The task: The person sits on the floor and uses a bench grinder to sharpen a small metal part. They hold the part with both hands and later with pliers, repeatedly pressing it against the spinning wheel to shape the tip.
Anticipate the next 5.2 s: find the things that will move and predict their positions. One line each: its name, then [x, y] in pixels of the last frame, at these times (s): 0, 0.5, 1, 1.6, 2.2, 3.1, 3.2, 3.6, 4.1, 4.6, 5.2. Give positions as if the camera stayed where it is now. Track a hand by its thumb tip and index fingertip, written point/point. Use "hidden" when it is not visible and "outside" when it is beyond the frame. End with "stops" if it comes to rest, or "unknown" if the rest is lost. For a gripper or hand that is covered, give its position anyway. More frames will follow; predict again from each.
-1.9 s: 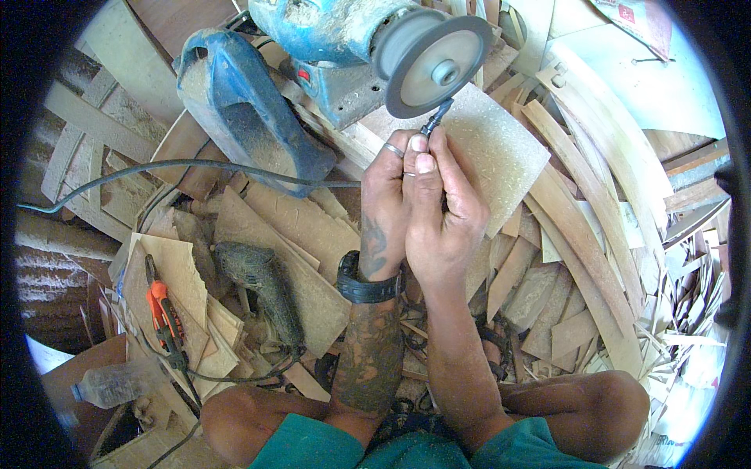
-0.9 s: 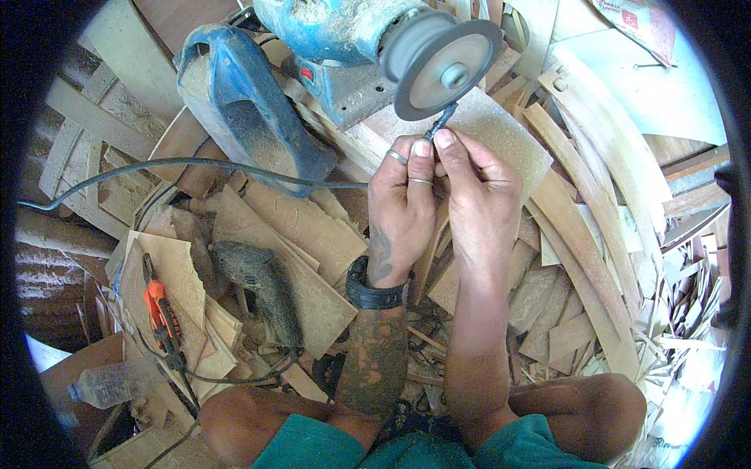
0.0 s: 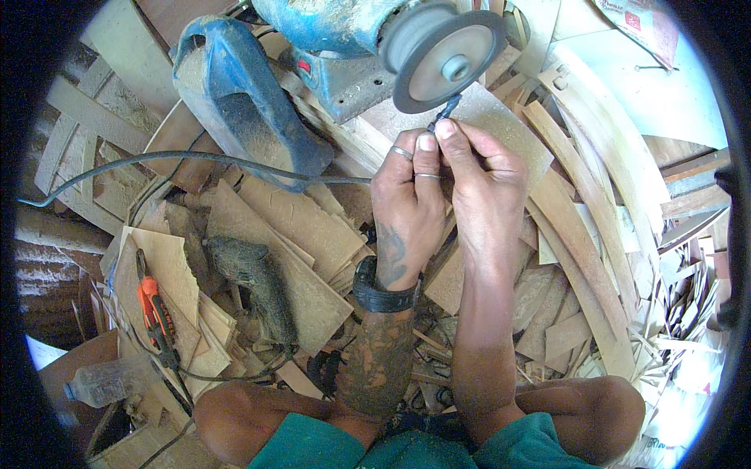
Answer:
left hand: [429, 135]/[439, 145] [429, 137]/[439, 146] [429, 139]/[446, 144] [434, 143]/[449, 160] [427, 140]/[445, 156] [429, 140]/[454, 153] [426, 141]/[450, 156] [422, 139]/[447, 155] [419, 141]/[443, 157] [417, 142]/[445, 138] [418, 140]/[446, 142]
right hand: [444, 124]/[436, 123] [444, 124]/[435, 124] [444, 124]/[437, 125] [452, 142]/[433, 151] [442, 134]/[424, 147] [448, 132]/[433, 138] [445, 131]/[432, 137] [443, 129]/[431, 132] [440, 133]/[431, 137] [439, 136]/[439, 129] [438, 136]/[439, 135]

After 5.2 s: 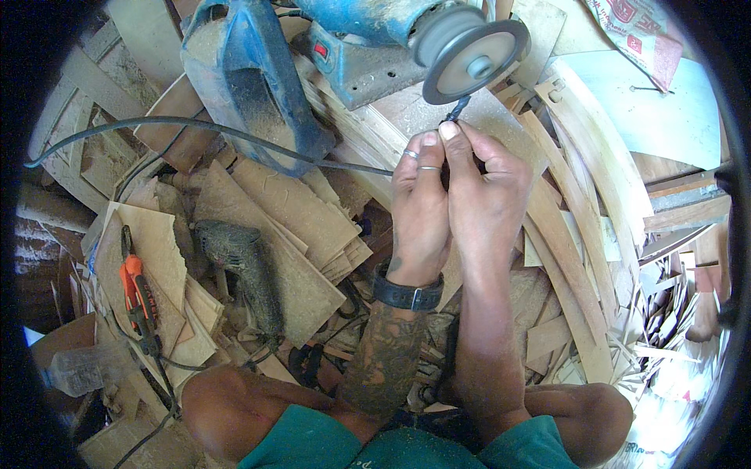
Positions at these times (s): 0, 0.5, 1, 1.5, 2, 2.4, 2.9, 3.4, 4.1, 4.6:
small dark metal drill bit: [458, 110] [458, 111] [448, 128] [481, 186] [447, 202] [417, 190] [404, 186] [335, 156] [448, 179] [429, 165]
orange-handled pliers: [133, 272] [133, 272] [133, 272] [133, 272] [102, 244] [81, 222] [69, 219] [451, 237] [458, 249] [444, 247]
black power plug with cord: [148, 338] [148, 338] [148, 338] [148, 338] [133, 303] [124, 277] [128, 273] [132, 268] stops
left hand: [428, 133]/[453, 137] [432, 136]/[457, 145] [427, 151]/[445, 162] [462, 206]/[474, 220] [425, 223]/[450, 232] [395, 214]/[424, 221] [386, 211]/[416, 216] [312, 192]/[350, 193] [422, 204]/[421, 223] [396, 189]/[413, 224]
right hand: [449, 131]/[448, 130] [454, 134]/[450, 132] [456, 157]/[454, 156] [117, 307]/[146, 271] [133, 284]/[137, 263] [79, 248]/[95, 231] [80, 233]/[81, 209] [429, 267]/[435, 211] [453, 273]/[465, 212] [441, 268]/[456, 203]

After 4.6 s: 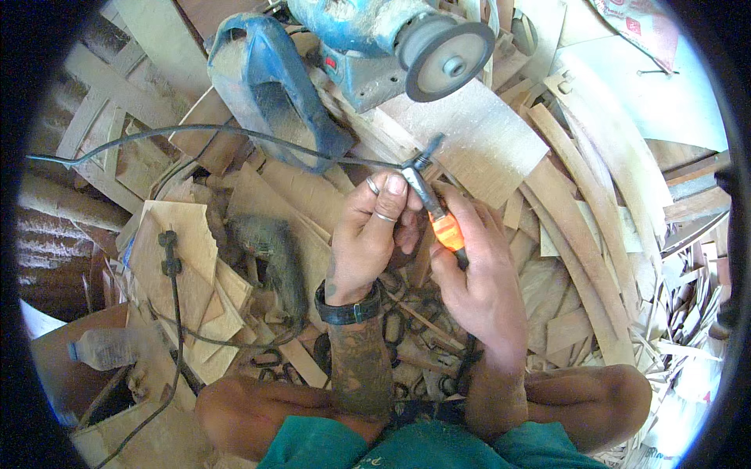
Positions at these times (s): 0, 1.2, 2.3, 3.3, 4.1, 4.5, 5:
small dark metal drill bit: [425, 154] [420, 121] [460, 133] [451, 128] [444, 122] stops
orange-handled pliers: [444, 225] [436, 186] [502, 181] [504, 154] [495, 156] [493, 159] [492, 163]
left hand: [396, 174]/[415, 205] [430, 141]/[409, 144] [447, 155]/[444, 154] [439, 150]/[440, 152] [438, 143]/[440, 142] [435, 141]/[440, 142] [447, 142]/[444, 142]
right hand: [443, 245]/[451, 184] [431, 200]/[439, 160] [499, 201]/[499, 152] [512, 174]/[493, 128] [493, 190]/[493, 128] [484, 187]/[494, 149] [485, 183]/[495, 159]

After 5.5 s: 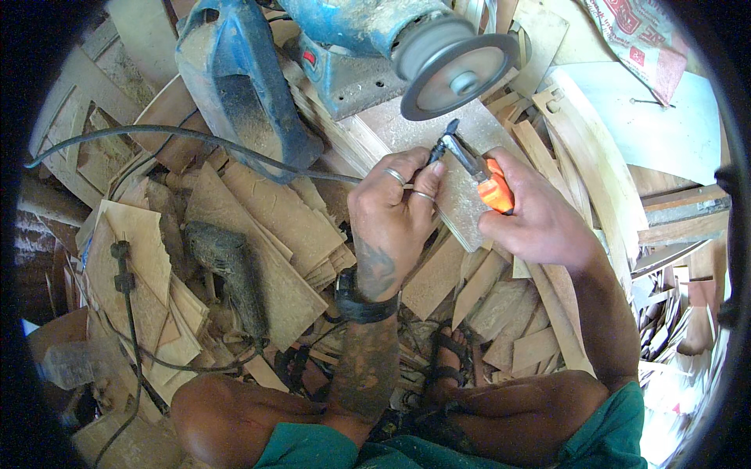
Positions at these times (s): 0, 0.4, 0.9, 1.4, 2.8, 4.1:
orange-handled pliers: [490, 186] [493, 174] [483, 177] [483, 178] [485, 175] [489, 171]
left hand: [435, 167]/[428, 159] [431, 161]/[419, 152] [425, 159]/[423, 159] [422, 159]/[418, 154] [424, 153]/[422, 155] [433, 150]/[426, 149]
right hand: [492, 215]/[485, 174] [490, 193]/[490, 150] [481, 197]/[480, 145] [480, 196]/[481, 146] [477, 193]/[482, 150] [480, 191]/[490, 156]

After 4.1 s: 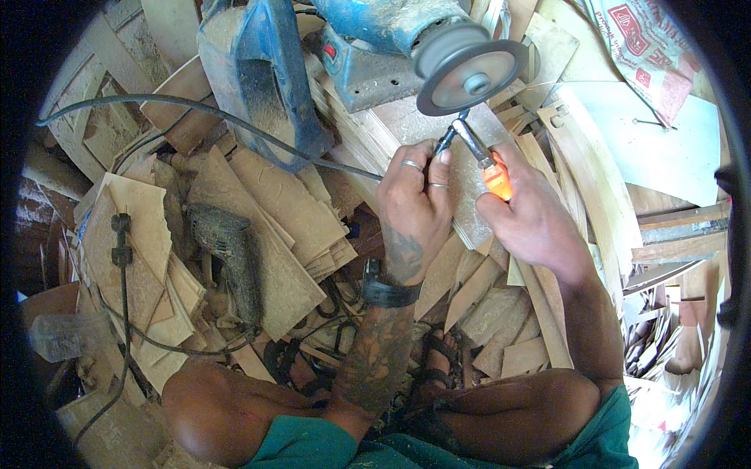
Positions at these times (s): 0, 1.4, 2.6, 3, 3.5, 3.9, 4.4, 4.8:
small dark metal drill bit: [451, 134] [455, 130] [470, 142] [467, 141] [454, 134] [452, 129] stops
orange-handled pliers: [494, 175] [495, 173] [512, 173] [512, 174] [498, 175] [492, 176] [494, 175] [485, 175]
left hand: [442, 149]/[436, 149] [446, 148]/[439, 147] [463, 165]/[452, 169] [462, 164]/[449, 164] [444, 155]/[438, 155] [443, 145]/[440, 152] [440, 150]/[441, 159] [436, 142]/[437, 150]
right hand: [485, 192]/[495, 161] [487, 190]/[503, 173] [509, 192]/[500, 136] [510, 192]/[504, 142] [494, 189]/[498, 160] [486, 192]/[497, 166] [486, 192]/[499, 166] [479, 193]/[486, 166]

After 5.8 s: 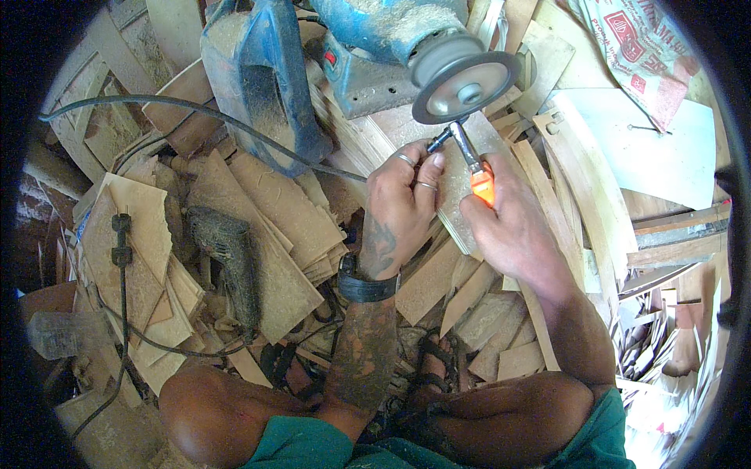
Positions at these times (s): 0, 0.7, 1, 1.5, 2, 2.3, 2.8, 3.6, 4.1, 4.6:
small dark metal drill bit: [442, 137] [447, 135] [445, 135] [445, 136] [445, 134] [449, 138] [457, 143] [466, 150] [455, 144] [452, 142]
orange-handled pliers: [480, 179] [481, 178] [481, 178] [483, 176] [482, 176] [485, 180] [496, 187] [508, 188] [498, 184] [497, 180]
left hand: [437, 153]/[438, 159] [440, 149]/[439, 159] [438, 152]/[438, 157] [436, 153]/[438, 154] [439, 155]/[436, 164] [444, 158]/[437, 161] [452, 167]/[446, 174] [447, 169]/[451, 185] [444, 167]/[444, 166] [434, 159]/[442, 168]
right hand: [470, 195]/[487, 178] [473, 193]/[488, 173] [471, 193]/[489, 175] [476, 191]/[490, 169] [473, 192]/[492, 176] [474, 195]/[494, 182] [491, 206]/[498, 161] [506, 203]/[507, 176] [492, 199]/[499, 171] [488, 193]/[492, 158]

